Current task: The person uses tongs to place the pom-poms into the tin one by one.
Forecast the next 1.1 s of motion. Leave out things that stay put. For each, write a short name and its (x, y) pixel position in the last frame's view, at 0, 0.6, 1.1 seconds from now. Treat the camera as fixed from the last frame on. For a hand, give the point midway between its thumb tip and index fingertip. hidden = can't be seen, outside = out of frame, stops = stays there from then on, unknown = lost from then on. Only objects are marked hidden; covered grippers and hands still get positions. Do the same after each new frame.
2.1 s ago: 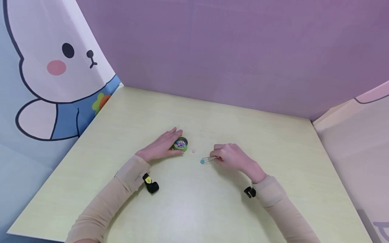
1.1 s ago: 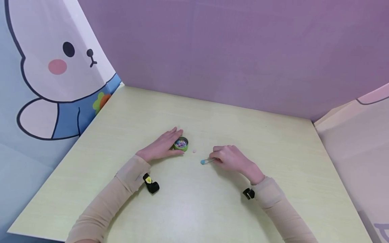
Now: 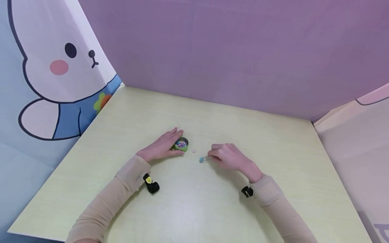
small metal tongs: (208, 158) (203, 148) (199, 146)
blue pom-pom: (201, 160) (197, 149) (192, 148)
right hand: (210, 158) (205, 149) (200, 148)

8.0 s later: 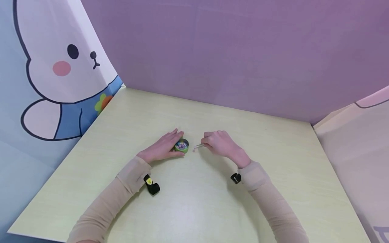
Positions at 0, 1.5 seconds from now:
small metal tongs: (201, 145) (193, 141)
pale pink pom-pom: (196, 146) (187, 143)
right hand: (203, 146) (193, 141)

